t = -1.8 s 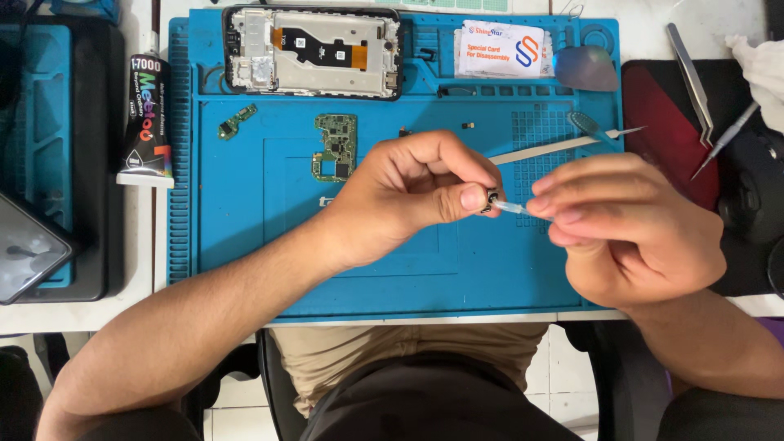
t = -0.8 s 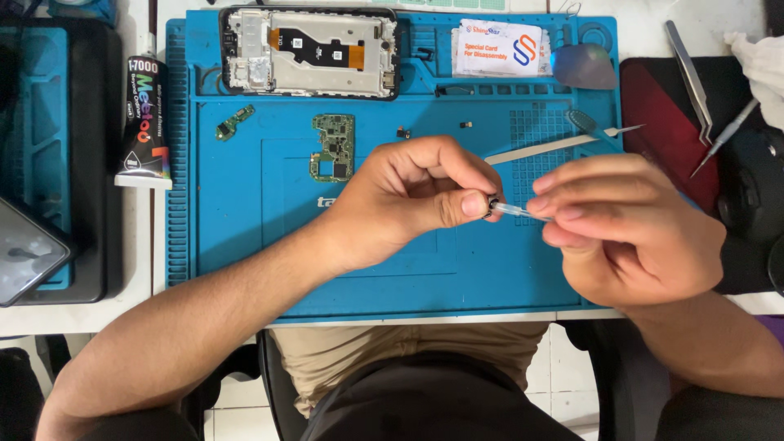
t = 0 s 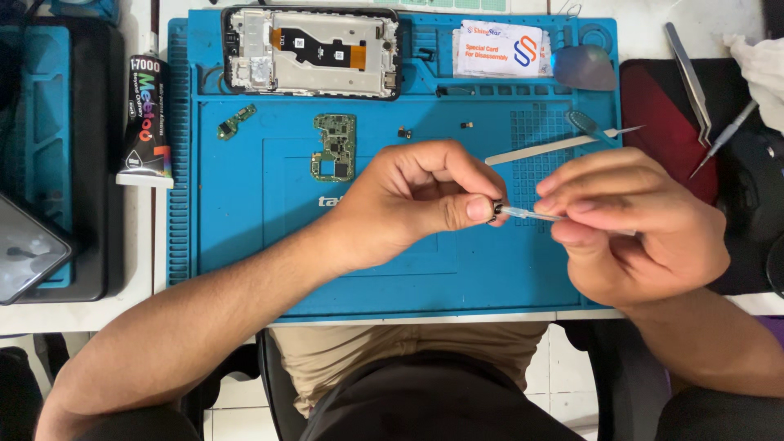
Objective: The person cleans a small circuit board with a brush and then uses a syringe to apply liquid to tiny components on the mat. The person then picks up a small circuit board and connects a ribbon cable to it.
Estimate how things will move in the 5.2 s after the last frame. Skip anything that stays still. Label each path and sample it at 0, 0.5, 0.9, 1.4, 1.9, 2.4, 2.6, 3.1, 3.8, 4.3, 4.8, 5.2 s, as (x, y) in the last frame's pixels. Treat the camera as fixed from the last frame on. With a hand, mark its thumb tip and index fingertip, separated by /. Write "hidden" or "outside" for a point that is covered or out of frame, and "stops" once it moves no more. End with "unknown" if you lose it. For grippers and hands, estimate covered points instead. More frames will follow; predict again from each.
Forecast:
small camera module: (496, 209) (496, 209) (497, 214) (499, 215) (497, 213) (497, 210) (495, 210) (500, 215) (495, 214) (494, 211) (496, 208) (493, 186)
thin translucent cleaning brush: (534, 216) (531, 216) (539, 223) (545, 225) (537, 224) (533, 214) (528, 216) (540, 226) (545, 224) (525, 220) (532, 215) (573, 179)
left hand: (481, 207)/(487, 201) (481, 205)/(490, 200) (485, 210)/(490, 207) (486, 210)/(491, 210) (483, 208)/(491, 206) (485, 207)/(492, 204) (483, 204)/(491, 202) (487, 210)/(492, 210) (484, 209)/(488, 209) (481, 207)/(488, 205) (482, 204)/(491, 198) (477, 186)/(485, 181)
right hand: (551, 221)/(585, 202) (549, 221)/(579, 205) (566, 226)/(592, 207) (574, 230)/(599, 207) (557, 229)/(588, 211) (548, 211)/(573, 205) (543, 217)/(568, 209) (565, 236)/(590, 218) (577, 232)/(602, 210) (548, 217)/(565, 205) (562, 216)/(581, 202) (620, 208)/(619, 180)

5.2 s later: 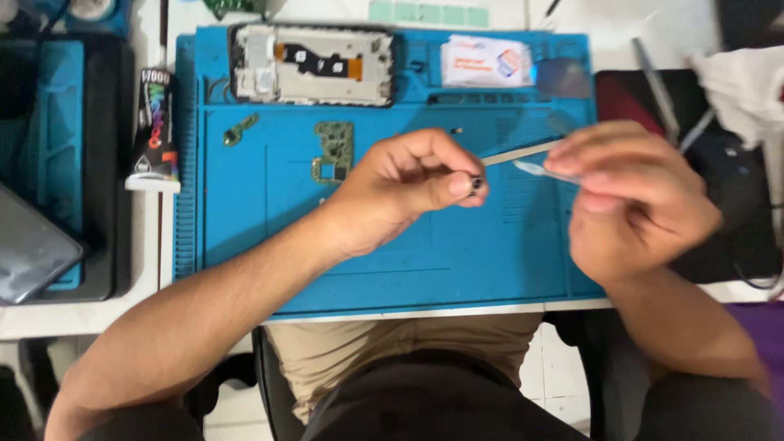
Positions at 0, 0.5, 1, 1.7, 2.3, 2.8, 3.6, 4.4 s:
small camera module: (475, 184) (422, 174) (437, 155) (442, 165) (425, 171) (421, 157) (430, 156) (430, 156)
phone display frame with orange flex cable: (312, 65) (312, 65) (312, 65) (312, 65) (312, 65) (312, 65) (312, 65) (316, 88)
left hand: (461, 184)/(469, 180) (404, 170)/(411, 159) (416, 154)/(426, 141) (434, 160)/(441, 139) (293, 100)/(286, 77) (240, 161)/(197, 133) (259, 124)/(234, 108) (323, 125)/(311, 14)

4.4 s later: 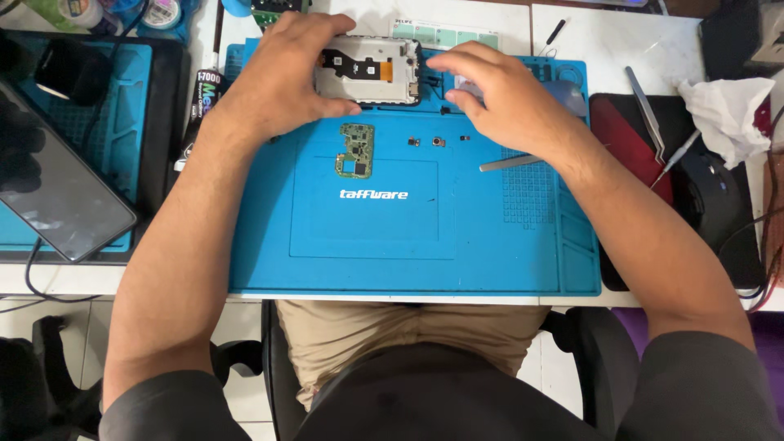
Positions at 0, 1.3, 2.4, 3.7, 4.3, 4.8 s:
phone display frame with orange flex cable: (353, 70) (538, 69) (519, 72) (490, 84) stops
small narrow green circuit board: (274, 127) (274, 127) (274, 127) (274, 127) (274, 127) (290, 144)
left hand: (349, 114)/(350, 22) (407, 99)/(421, 81) (417, 111)/(435, 107) (442, 157)/(444, 147) (288, 116)/(284, 95) (287, 150)/(276, 138)
right hand: (443, 100)/(433, 60) (554, 122)/(568, 31) (529, 123)/(542, 44) (452, 165)/(453, 131) (453, 166)/(445, 142) (465, 161)/(455, 131)

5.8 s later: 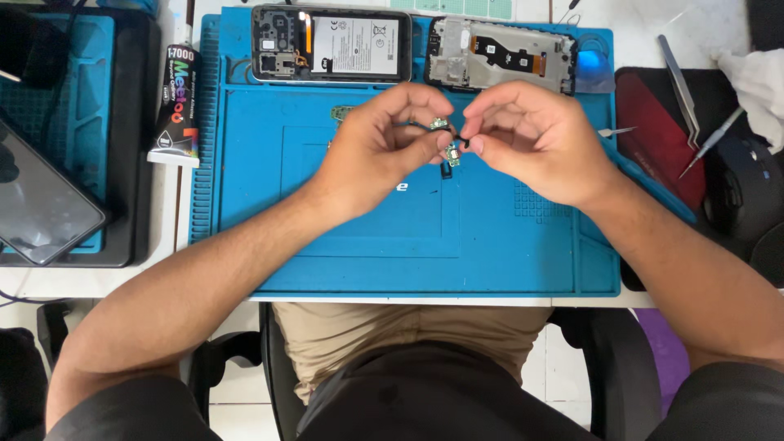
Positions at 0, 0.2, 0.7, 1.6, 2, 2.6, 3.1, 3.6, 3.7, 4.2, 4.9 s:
small narrow green circuit board: (448, 142) (448, 143) (448, 148) (435, 143) (442, 164) (434, 175) (438, 142) (450, 148) (451, 148) (449, 134) (452, 130)
small black rubber port gasket: (464, 142) (458, 148) (464, 132) (463, 141) (463, 145) (457, 158) (477, 160) (459, 162) (460, 162) (463, 151) (467, 135)
left hand: (441, 139)/(448, 112) (445, 142)/(448, 117) (447, 147)/(457, 129) (449, 155)/(452, 150) (451, 157)/(457, 148) (445, 165)/(454, 160) (430, 147)/(453, 118) (447, 154)/(457, 122) (445, 153)/(457, 123) (445, 145)/(442, 122) (444, 142)/(426, 129)
right hand: (475, 151)/(467, 117) (472, 161)/(464, 122) (478, 140)/(476, 125) (464, 154)/(467, 136) (471, 157)/(472, 142) (470, 167)/(469, 154) (479, 163)/(485, 153) (464, 165)/(467, 155) (465, 165)/(468, 154) (464, 158)/(475, 121) (473, 151)/(472, 130)

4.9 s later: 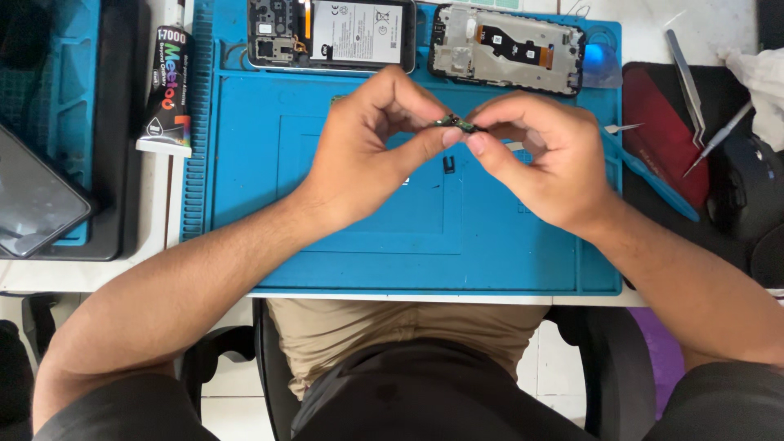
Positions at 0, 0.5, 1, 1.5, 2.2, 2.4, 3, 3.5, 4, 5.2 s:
small narrow green circuit board: (457, 124) (464, 128) (464, 131) (469, 151) (464, 170) (464, 171) (467, 141) (447, 125) (454, 136) (459, 143)
black U-shaped rubber cover: (448, 164) (448, 164) (448, 164) (448, 164) hidden hidden hidden hidden hidden (477, 131)
small black rubber port gasket: (473, 129) (482, 133) (482, 136) (488, 150) (482, 169) (481, 168) (466, 153) (455, 141) (458, 154) (458, 161)
left hand: (449, 135)/(431, 122) (451, 141)/(433, 126) (450, 145)/(432, 131) (447, 155)/(432, 161) (450, 186)/(430, 184) (452, 185)/(434, 184) (455, 160)/(458, 125) (439, 128)/(454, 87) (447, 133)/(466, 99) (449, 148)/(465, 115)
right hand: (478, 146)/(477, 124) (474, 144)/(484, 106) (476, 149)/(495, 111) (485, 154)/(507, 138) (475, 174)/(494, 159) (470, 166)/(488, 151) (470, 165)/(497, 137) (452, 187)/(446, 163) (473, 155)/(478, 139) (492, 134)/(485, 120)

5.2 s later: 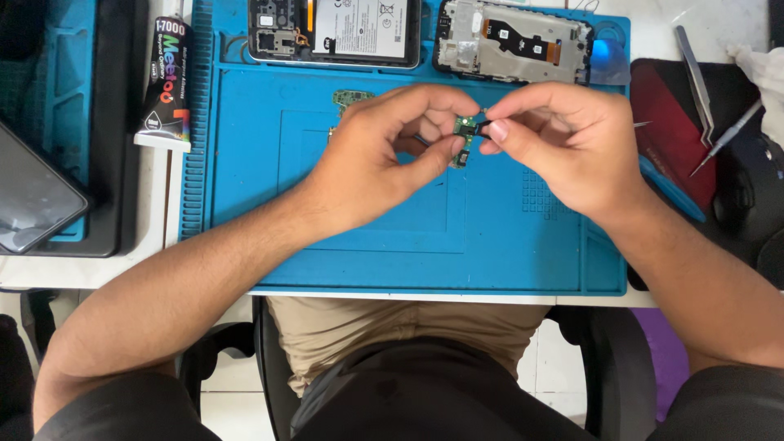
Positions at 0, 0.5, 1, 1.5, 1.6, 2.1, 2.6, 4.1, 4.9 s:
black U-shaped rubber cover: (483, 126) (481, 131) (478, 132) (480, 129) (481, 130) (474, 145) (478, 141) (471, 125) (466, 135)
left hand: (455, 144)/(472, 110) (457, 150)/(476, 116) (459, 142)/(476, 119) (461, 145)/(477, 120) (462, 146)/(478, 122) (459, 154)/(465, 135) (460, 166)/(469, 149) (451, 135)/(467, 112) (454, 147)/(472, 117)
right hand: (499, 130)/(492, 116) (495, 137)/(499, 116) (490, 144)/(500, 115) (486, 145)/(496, 115) (486, 144)/(493, 112) (479, 160)/(486, 129) (494, 143)/(484, 119) (483, 133)/(485, 121) (478, 140)/(479, 126)

